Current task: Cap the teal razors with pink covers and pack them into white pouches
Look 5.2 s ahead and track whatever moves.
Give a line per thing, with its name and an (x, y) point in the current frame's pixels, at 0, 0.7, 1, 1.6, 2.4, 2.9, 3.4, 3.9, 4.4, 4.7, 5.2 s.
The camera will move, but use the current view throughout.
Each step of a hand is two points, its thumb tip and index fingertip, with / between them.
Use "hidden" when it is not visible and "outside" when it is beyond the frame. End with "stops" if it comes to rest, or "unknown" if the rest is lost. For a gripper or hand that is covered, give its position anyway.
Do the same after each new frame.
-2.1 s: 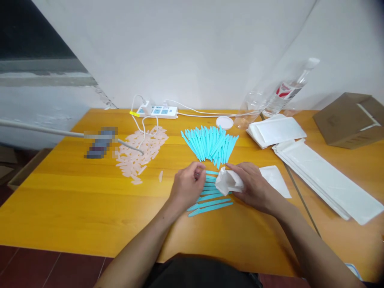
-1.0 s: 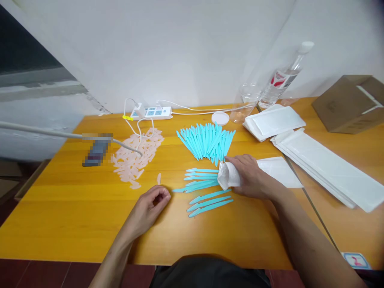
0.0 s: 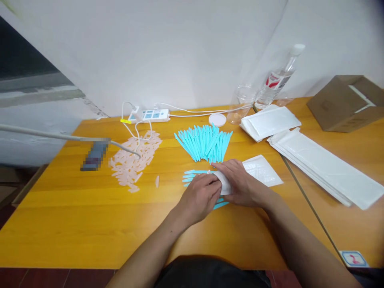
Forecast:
teal razor: (200, 193) (196, 192) (194, 186) hidden hidden hidden hidden hidden hidden hidden hidden
teal razor: (187, 186) (187, 186) (187, 186) (199, 185) (191, 186) hidden hidden hidden hidden hidden hidden
teal razor: (188, 181) (188, 181) (188, 181) (188, 181) (188, 181) (200, 180) (193, 192) hidden hidden hidden hidden
teal razor: (190, 176) (190, 176) (190, 176) (190, 176) (190, 176) (190, 176) (190, 176) (197, 176) (184, 190) hidden hidden
teal razor: (198, 172) (198, 172) (198, 172) (198, 172) (198, 172) (198, 172) (198, 172) (198, 172) (198, 172) (198, 172) (182, 182)
left hand: (214, 188)/(218, 188) (176, 199)/(177, 201) (183, 191)/(183, 192) (181, 191)/(181, 193) (175, 194)/(175, 195) (183, 184)/(185, 182) (175, 198)/(175, 198) (184, 181)/(184, 180) (164, 200)/(164, 201) (206, 184)/(207, 183) (167, 190)/(168, 189)
right hand: (224, 191)/(211, 167) (228, 186)/(218, 161) (225, 188)/(215, 163) (225, 187)/(216, 160) (226, 187)/(216, 161) (225, 187)/(214, 159) (223, 188)/(215, 159) (222, 191)/(212, 161) stops

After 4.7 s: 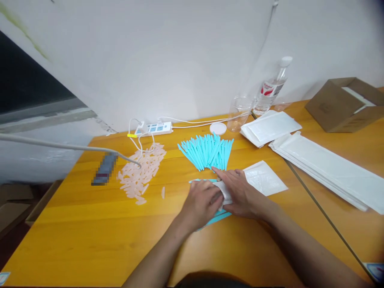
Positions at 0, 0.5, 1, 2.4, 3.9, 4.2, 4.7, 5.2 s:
white padded pouch: (250, 182) (251, 182) (247, 180) (247, 183) (247, 182) (244, 184) (223, 201) (275, 112)
teal razor: (203, 181) (187, 192) hidden hidden hidden hidden hidden hidden
teal razor: (218, 214) (218, 214) (218, 214) (193, 213) hidden hidden hidden hidden
teal razor: (217, 219) (217, 219) (217, 219) (217, 219) (195, 205) (213, 197) hidden hidden
left hand: (211, 192)/(212, 191) (173, 200)/(174, 199) (199, 210)/(200, 207) (177, 221)/(175, 225) (165, 223)/(164, 223) (203, 203)/(205, 203) (239, 221)/(237, 198) (178, 204)/(177, 189)
right hand: (225, 200)/(212, 169) (227, 197)/(214, 167) (221, 195)/(215, 160) (225, 200)/(209, 170) (224, 201)/(211, 169) (220, 204)/(208, 171) (217, 208)/(228, 156) (274, 125)/(269, 111)

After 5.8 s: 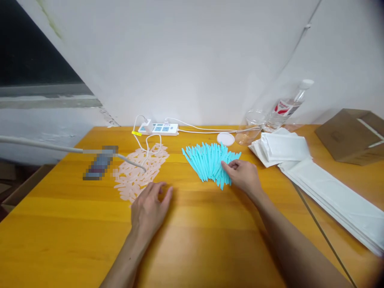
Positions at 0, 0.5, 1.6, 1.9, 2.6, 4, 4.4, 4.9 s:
teal razor: hidden (228, 168) (214, 204) (216, 201) (214, 199) (216, 201) (214, 206) (216, 211)
translucent pink razor cover: hidden hidden (176, 189) (183, 197) (193, 200) (195, 201) (199, 208) (199, 211)
left hand: (169, 189)/(165, 186) (182, 198)/(182, 198) (174, 193)/(178, 189) (180, 195)/(184, 195) (189, 201)/(194, 204) (190, 203)/(193, 204) (201, 213)/(205, 207) (192, 214)/(196, 204)
right hand: (223, 163)/(228, 172) (227, 166)/(228, 172) (214, 207)/(217, 214) (216, 203)/(219, 211) (216, 203)/(220, 212) (217, 202)/(219, 209) (214, 206)/(218, 214) (224, 160)/(227, 168)

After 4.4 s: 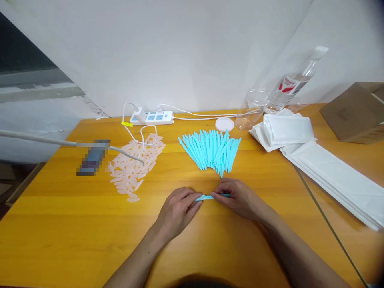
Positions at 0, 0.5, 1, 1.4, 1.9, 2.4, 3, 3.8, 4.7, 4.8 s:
teal razor: (213, 197) (217, 204) stops
teal razor: hidden hidden (231, 170) (218, 187) (219, 189) (220, 187) (212, 194) (216, 205) stops
translucent pink razor cover: (197, 199) (201, 208) stops
translucent pink razor cover: hidden hidden hidden (139, 199) (167, 185) (197, 185) (199, 195) (197, 205) stops
translucent pink razor cover: hidden hidden hidden hidden hidden hidden hidden hidden (150, 192) (175, 191)
left hand: (200, 202)/(204, 197) (191, 204)/(194, 194) (137, 198)/(140, 191) (134, 204)/(138, 196) (166, 193)/(169, 186) (191, 185)/(190, 186) (196, 196)/(199, 194) (190, 206)/(195, 192) (150, 197)/(151, 197) (171, 194)/(173, 194)
right hand: (213, 195)/(218, 202) (222, 147)/(226, 155) (229, 164)/(230, 168) (219, 187)/(220, 194) (221, 188)/(219, 195) (220, 186)/(218, 192) (210, 194)/(210, 200) (227, 151)/(230, 155) (218, 191)/(226, 200) (219, 191)/(229, 199)

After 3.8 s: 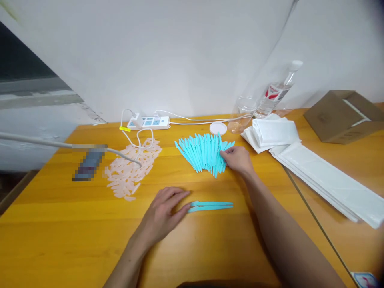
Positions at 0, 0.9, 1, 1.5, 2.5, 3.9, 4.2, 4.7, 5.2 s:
teal razor: hidden (202, 190) (202, 190) (204, 191) (212, 198) (207, 203) stops
translucent pink razor cover: hidden (148, 194) (172, 192) (183, 195) (194, 198) (190, 202) stops
translucent pink razor cover: hidden hidden hidden hidden hidden (146, 184) (160, 185) (181, 191) (192, 195)
left hand: (186, 207)/(191, 193) (147, 200)/(148, 199) (168, 195)/(170, 195) (180, 195)/(181, 196) (197, 201)/(202, 194) (142, 188)/(144, 185) (158, 186)/(161, 184) (178, 191)/(182, 190) (189, 194)/(194, 189)
right hand: (221, 153)/(224, 157) (213, 190)/(220, 199) stops

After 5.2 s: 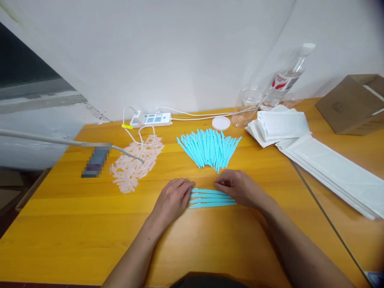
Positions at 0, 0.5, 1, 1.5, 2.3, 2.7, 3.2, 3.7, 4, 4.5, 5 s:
teal razor: hidden hidden (222, 147) (200, 181) (201, 177) (199, 175) (196, 176) (202, 186) (202, 193) stops
translucent pink razor cover: hidden hidden hidden hidden (180, 178) (182, 180) (185, 180) (193, 188) (192, 189) (190, 193) (190, 193)
left hand: (191, 189)/(196, 185) (208, 213)/(217, 198) (146, 180)/(148, 173) (159, 171)/(160, 169) (177, 177)/(180, 174) (180, 178)/(183, 183) (182, 180)/(184, 185) (190, 188)/(194, 189) (206, 205)/(213, 191) (178, 187)/(182, 175) (144, 179)/(146, 177)

